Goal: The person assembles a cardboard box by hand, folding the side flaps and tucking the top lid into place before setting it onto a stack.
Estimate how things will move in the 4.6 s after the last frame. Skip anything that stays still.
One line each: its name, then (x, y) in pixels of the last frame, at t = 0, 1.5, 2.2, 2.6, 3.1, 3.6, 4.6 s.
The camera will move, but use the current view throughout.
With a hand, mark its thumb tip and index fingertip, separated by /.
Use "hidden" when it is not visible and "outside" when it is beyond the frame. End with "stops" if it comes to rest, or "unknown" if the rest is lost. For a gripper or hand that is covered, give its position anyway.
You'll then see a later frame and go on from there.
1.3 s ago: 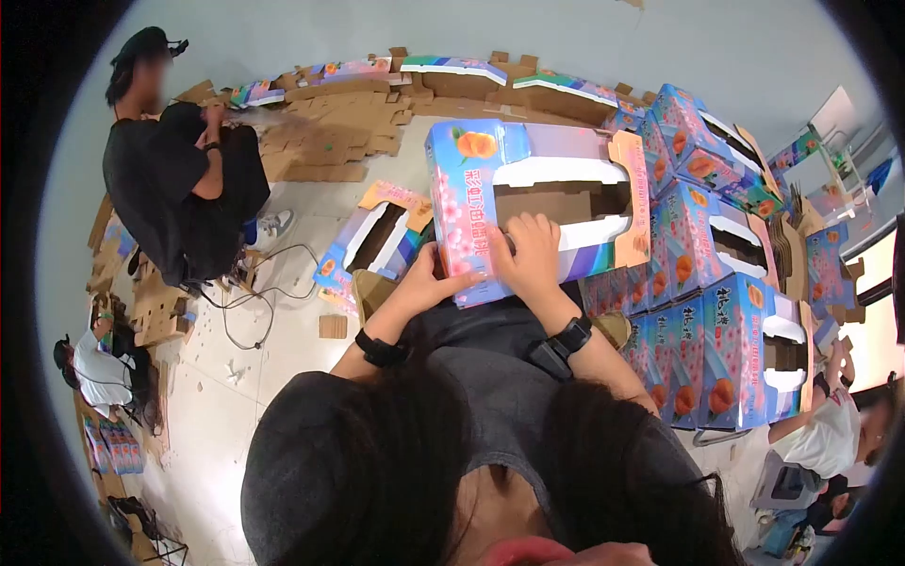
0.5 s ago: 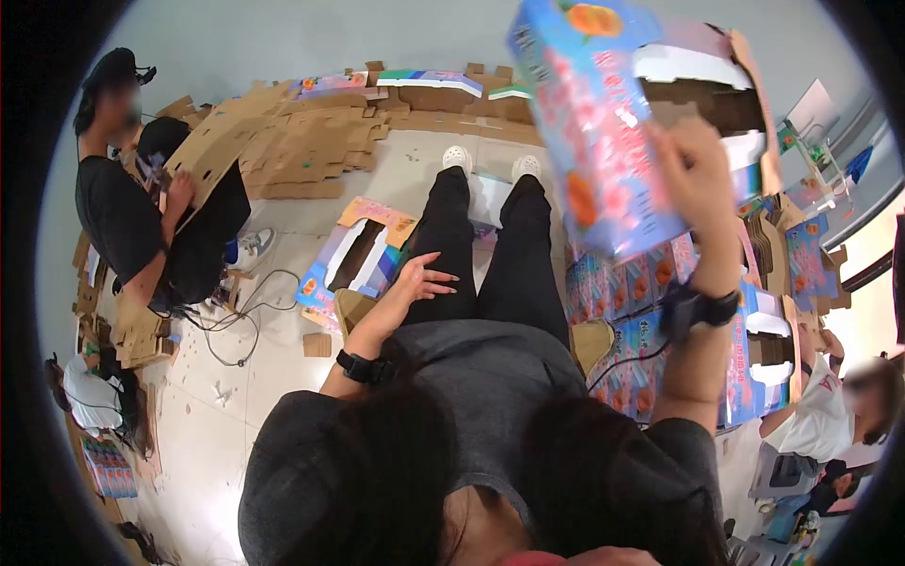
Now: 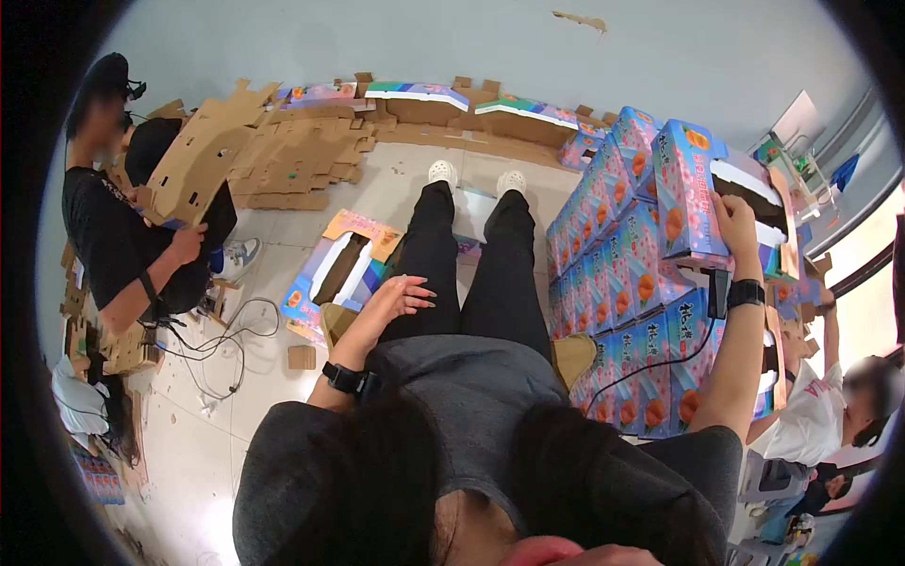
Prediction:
blue peach-print cardboard box: (721, 201) (698, 236) (704, 247) stops
blue peach-print cardboard box: (339, 270) (339, 270) (339, 270) (339, 270) (346, 267) (339, 258) (457, 177)
left hand: (401, 280)/(423, 281) (420, 295)/(428, 288) (342, 254)/(347, 250) (335, 301)/(325, 302) (359, 334)/(334, 289) (341, 269)/(327, 269) (467, 247)/(425, 231)
right hand: (713, 194)/(724, 210) (670, 274)/(673, 209) (466, 303)/(467, 301) (462, 297)/(463, 296) (461, 296)/(459, 295) (461, 297)/(462, 295) (449, 334)/(454, 286)

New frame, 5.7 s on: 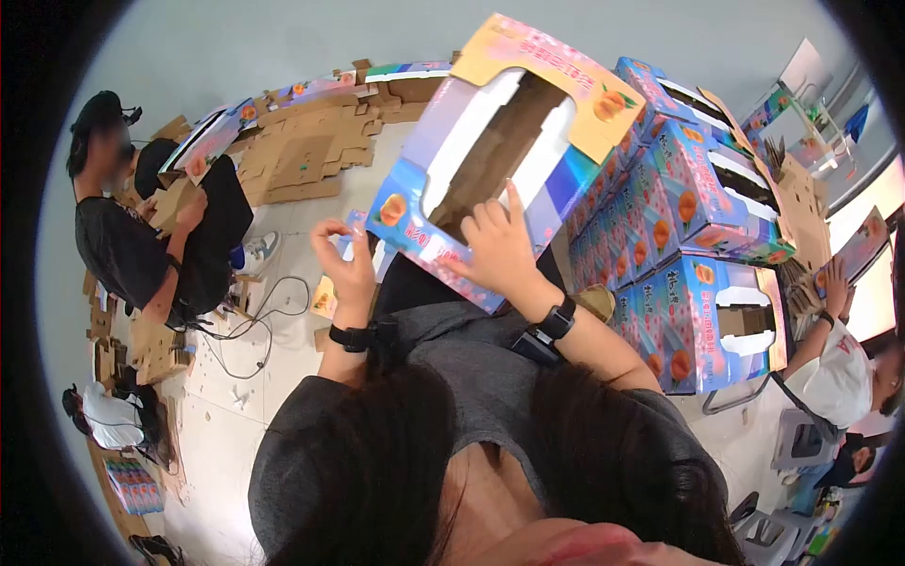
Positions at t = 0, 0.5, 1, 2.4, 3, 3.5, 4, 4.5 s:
blue peach-print cardboard box: (502, 158) (514, 160) (527, 173) (487, 169) (565, 173) (790, 307) (753, 316) (740, 307)
left hand: (363, 231)/(343, 224) (345, 222)/(358, 212) (407, 251)/(390, 216) (388, 263)/(364, 196) (316, 228)/(308, 184) (319, 227)/(355, 212) (355, 228)/(383, 229) (367, 232)/(387, 238)
right hand: (445, 263)/(474, 231) (452, 268)/(488, 242) (464, 257)/(500, 236) (456, 305)/(485, 261) (560, 311)/(609, 261) (797, 333)/(792, 341) (765, 311)/(759, 341) (708, 328)/(755, 298)

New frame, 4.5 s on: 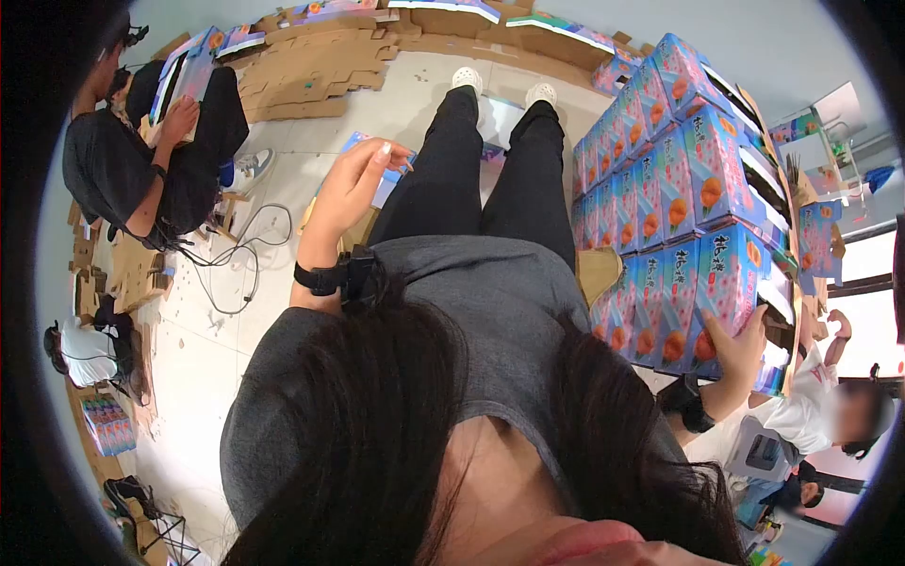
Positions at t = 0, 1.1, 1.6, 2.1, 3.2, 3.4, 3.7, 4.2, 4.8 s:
blue peach-print cardboard box: hidden hidden (359, 171) (359, 171) (359, 171) (358, 177) (352, 186) (344, 197) (287, 111)
left hand: (385, 146)/(403, 157) (398, 155)/(408, 169) (372, 163)/(374, 167) (322, 236)/(322, 225) (346, 239)/(344, 224) (345, 246)/(340, 233) (339, 252)/(332, 243) (323, 245)/(319, 238) (307, 185)/(262, 160)
right hand: (712, 316)/(760, 300) (714, 313)/(752, 281) (693, 291)/(718, 259) (570, 295)/(601, 299) (574, 292)/(596, 287) (573, 289)/(592, 290) (574, 286)/(591, 283) (574, 280)/(587, 272) (569, 282)/(584, 274)

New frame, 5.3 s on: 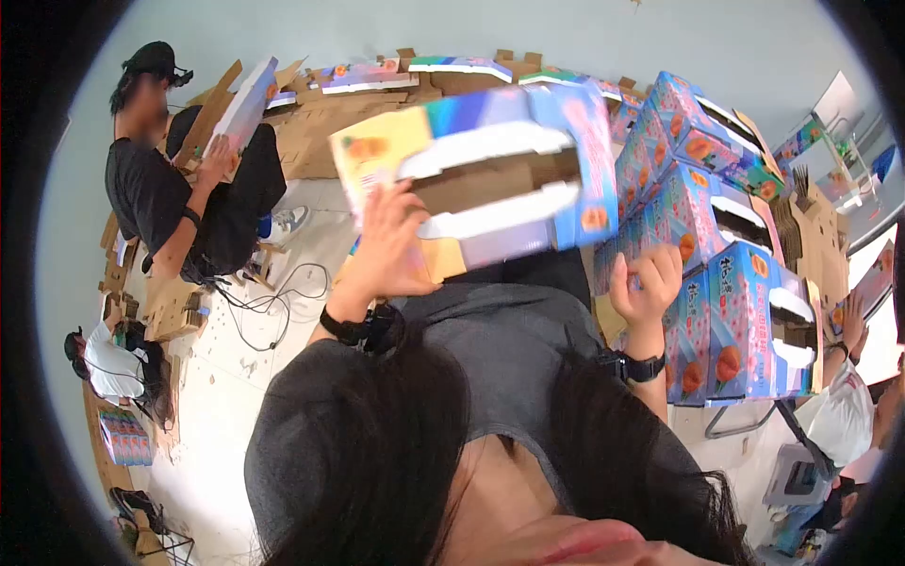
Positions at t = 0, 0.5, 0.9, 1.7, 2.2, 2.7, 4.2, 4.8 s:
blue peach-print cardboard box: (481, 181) (523, 186) (526, 192) (510, 200) (508, 197) (505, 193) (543, 155) (519, 157)
left hand: (429, 277)/(424, 216) (468, 265)/(478, 205) (523, 240)/(506, 225) (519, 252)/(490, 253) (516, 248)/(491, 248) (523, 224)/(492, 225) (486, 224)/(422, 178) (516, 256)/(450, 185)
right hand: (615, 256)/(629, 273) (544, 227)/(558, 225) (542, 223)/(556, 231) (583, 175)/(617, 149) (623, 153)/(624, 159) (603, 128)/(608, 137) (627, 224)/(633, 246) (552, 224)/(555, 248)

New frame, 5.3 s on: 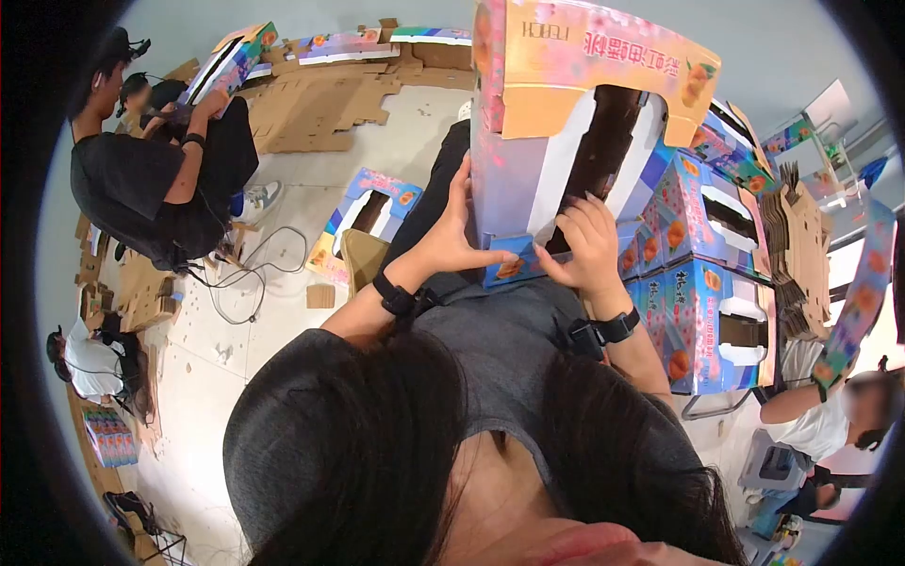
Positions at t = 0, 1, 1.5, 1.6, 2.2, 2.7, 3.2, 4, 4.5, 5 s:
blue peach-print cardboard box: (587, 149) (641, 146) (790, 207) (779, 207) (729, 199) (729, 192) (729, 200) stops
left hand: (510, 257)/(468, 153) (503, 229)/(479, 136) (406, 180)/(410, 167) (404, 180)/(412, 176) (376, 180)/(392, 180) (356, 175)/(376, 175) (349, 228)/(348, 240) (373, 267)/(362, 221) (368, 271)/(353, 222) (385, 261)/(359, 223)
right hand: (541, 243)/(560, 222) (556, 257)/(600, 265) (748, 187)/(763, 223) (746, 173)/(762, 207) (719, 169)/(739, 177) (706, 193)/(718, 170) (567, 214)/(567, 204) (544, 203)/(551, 206) stops

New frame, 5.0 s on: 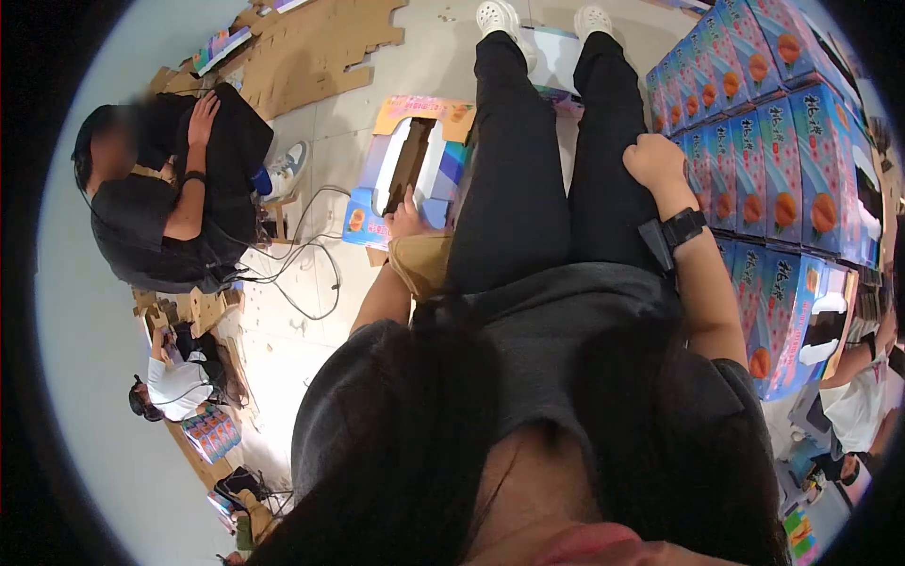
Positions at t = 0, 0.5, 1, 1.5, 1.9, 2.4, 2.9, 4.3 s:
blue peach-print cardboard box: (409, 167) (321, 123) (611, 95) (622, 161) (602, 141) (600, 129) (634, 157) (639, 156)
left hand: (446, 225)/(405, 187) (369, 185)/(313, 158) (508, 261)/(507, 170) (518, 263)/(554, 193) (599, 240)/(631, 149) (617, 230)/(638, 158) (629, 277)/(642, 221) (513, 194)/(571, 119)
right hand: (633, 145)/(640, 148) (663, 174)/(666, 173) (752, 288)/(753, 288) (693, 218)/(711, 192) (637, 166)/(661, 157) (628, 171)/(655, 161) (636, 220)/(661, 216) (624, 238)/(644, 232)

